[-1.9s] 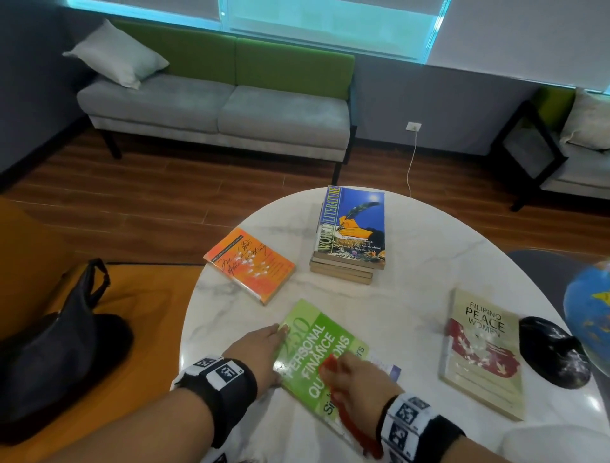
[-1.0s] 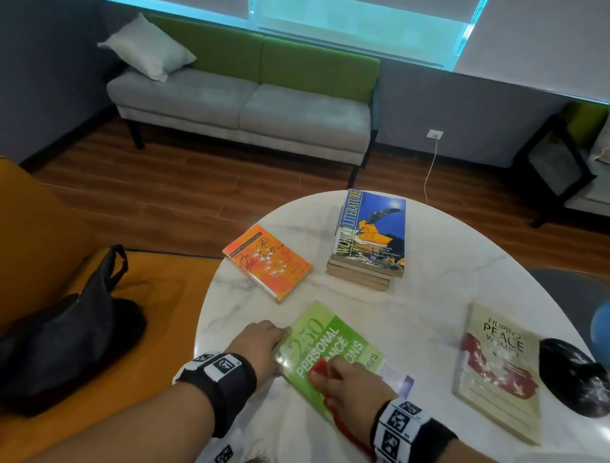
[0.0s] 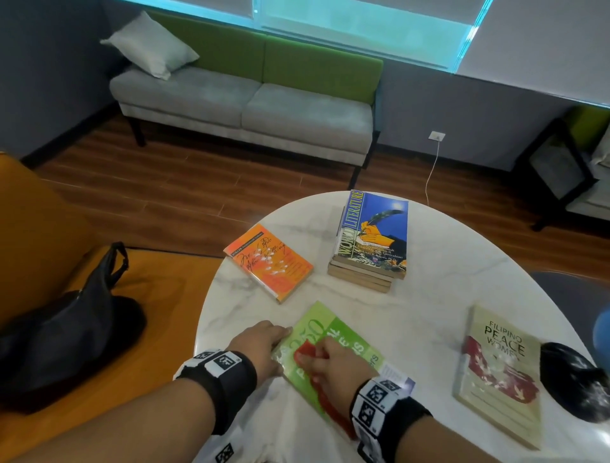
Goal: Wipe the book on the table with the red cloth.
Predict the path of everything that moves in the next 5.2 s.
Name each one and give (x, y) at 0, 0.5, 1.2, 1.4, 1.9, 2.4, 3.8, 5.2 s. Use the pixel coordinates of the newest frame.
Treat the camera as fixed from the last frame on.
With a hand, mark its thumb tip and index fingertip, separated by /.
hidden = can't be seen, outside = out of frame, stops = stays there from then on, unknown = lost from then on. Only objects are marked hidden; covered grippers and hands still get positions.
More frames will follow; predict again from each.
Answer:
red cloth: (321, 391) (317, 384) (310, 390) (306, 399) (301, 399) (302, 392) (321, 413) (332, 381)
left hand: (288, 366)/(292, 323) (285, 364)/(292, 323) (277, 362)/(287, 331) (282, 364)/(286, 326) (274, 364)/(277, 311) (271, 363)/(273, 314) (284, 356)/(288, 328) (286, 367)/(292, 320)
right hand: (294, 381)/(311, 375) (295, 364)/(305, 362) (288, 363)/(289, 353) (290, 374)/(281, 358) (277, 371)/(278, 373) (287, 355)/(283, 343) (300, 375)/(290, 375) (320, 350)/(308, 325)

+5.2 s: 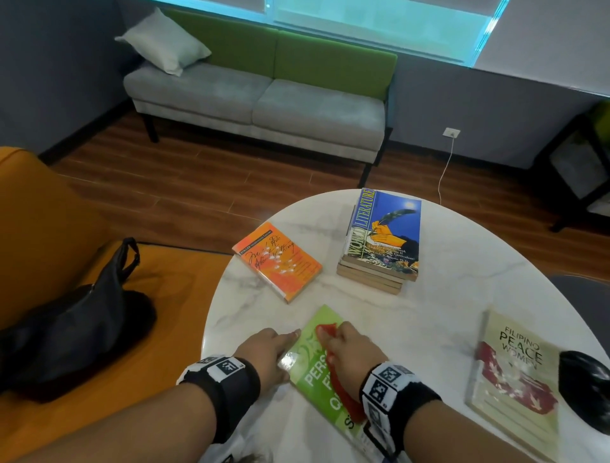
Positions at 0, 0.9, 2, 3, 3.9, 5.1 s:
green personal finance book: (345, 380) (345, 382) (354, 376) (357, 388) (377, 373) (405, 244)
red cloth: (339, 384) (337, 380) (362, 442) (436, 448) (447, 455) (422, 303)
left hand: (293, 368)/(300, 320) (292, 369)/(301, 321) (300, 372)/(305, 323) (299, 378)/(292, 342) (323, 339)/(328, 315) (310, 356)/(311, 314)
right hand: (328, 352)/(316, 325) (322, 354)/(313, 330) (350, 420)/(330, 393) (431, 417)/(418, 381) (429, 411)/(425, 374) (432, 277)/(432, 266)

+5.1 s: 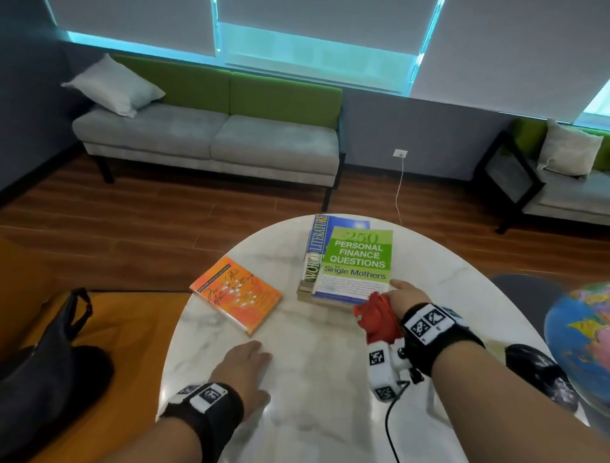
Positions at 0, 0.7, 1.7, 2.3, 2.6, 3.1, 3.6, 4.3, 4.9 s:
green personal finance book: (355, 264) (338, 248) stops
cream Filipino Peace Women book: hidden hidden (472, 374) (433, 367) (360, 389) (326, 416) stops
red cloth: (377, 318) (357, 300) (443, 435) (427, 458) outside outside outside outside outside
left hand: (273, 389)/(273, 345) (275, 394)/(279, 337) (282, 389)/(274, 340) (293, 387)/(285, 346) (310, 385)/(298, 331) (289, 404)/(282, 348) (287, 418)/(281, 350) stops
right hand: (382, 292)/(383, 281) (369, 273)/(368, 256) (472, 412)/(490, 414) (440, 412)/(464, 401) (397, 429)/(403, 385) (383, 418)/(389, 417) (358, 443)/(352, 441) outside/(333, 462) (342, 462)/(333, 455)

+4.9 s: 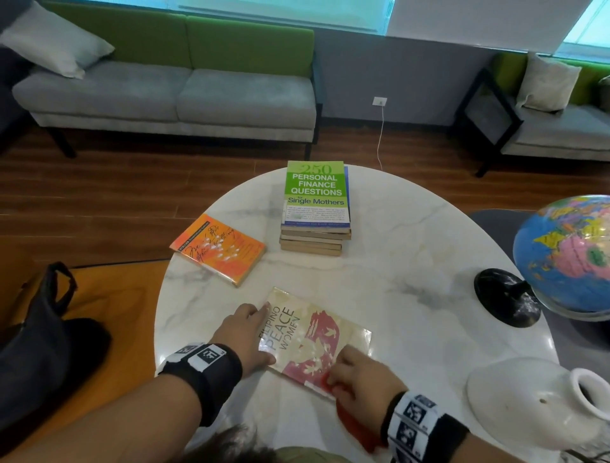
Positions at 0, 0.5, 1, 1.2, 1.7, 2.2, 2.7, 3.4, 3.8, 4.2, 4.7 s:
red cloth: (353, 423) (350, 403) (344, 424) (338, 420) (339, 417) (361, 395) (362, 399) (353, 381) (340, 399) (352, 390) (336, 413)
right hand: (333, 381)/(324, 378) (332, 361)/(323, 358) (321, 388)/(309, 385) (318, 379)/(305, 373) (324, 405)/(309, 387) (339, 359)/(329, 354) (334, 360)/(321, 352) (334, 340)/(323, 329) (313, 356)/(302, 345) (327, 345)/(315, 340) (315, 376)/(300, 365)

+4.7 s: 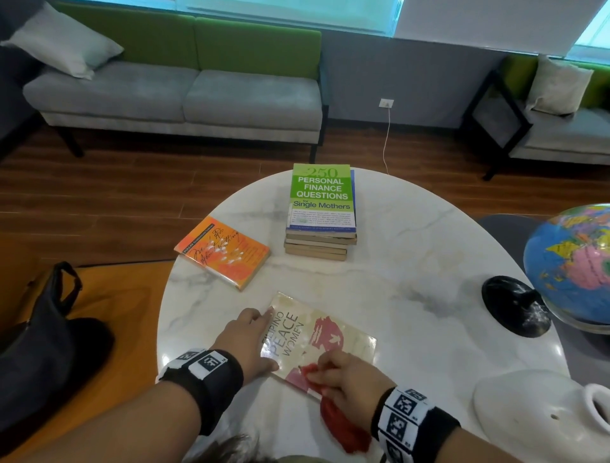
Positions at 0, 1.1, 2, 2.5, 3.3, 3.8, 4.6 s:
red cloth: (339, 423) (329, 411) (332, 402) (339, 390) (336, 376) (326, 386) (326, 373)
left hand: (282, 359)/(272, 300) (282, 359)/(271, 300) (281, 359)/(272, 301) (280, 359)/(272, 300) (280, 359)/(272, 299) (281, 360)/(272, 300) (258, 356)/(267, 332)
right hand: (318, 384)/(303, 372) (307, 374)/(293, 364) (313, 363)/(295, 337) (323, 351)/(300, 330) (319, 347)/(296, 316) (302, 362)/(278, 340) (312, 352)/(288, 330)

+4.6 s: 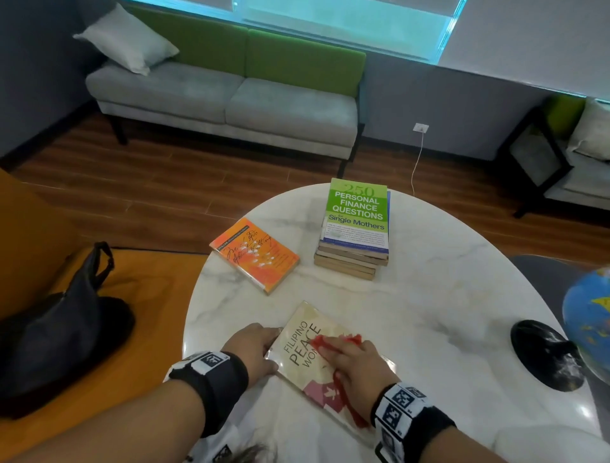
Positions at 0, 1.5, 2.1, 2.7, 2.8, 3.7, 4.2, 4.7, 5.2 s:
red cloth: (345, 391) (323, 400) (312, 390) (306, 381) (305, 379) (299, 387) (302, 387) (304, 391) (303, 393)
left hand: (278, 362)/(289, 340) (281, 364)/(290, 324) (279, 362)/(288, 343) (278, 363)/(274, 307) stops
right hand: (333, 367)/(311, 341) (306, 379)/(284, 356) (296, 398)/(276, 365) (297, 377)/(273, 336) (297, 380)/(272, 338) (289, 376)/(260, 351) (275, 378)/(263, 359) (299, 392)/(263, 360) (300, 384)/(263, 348)

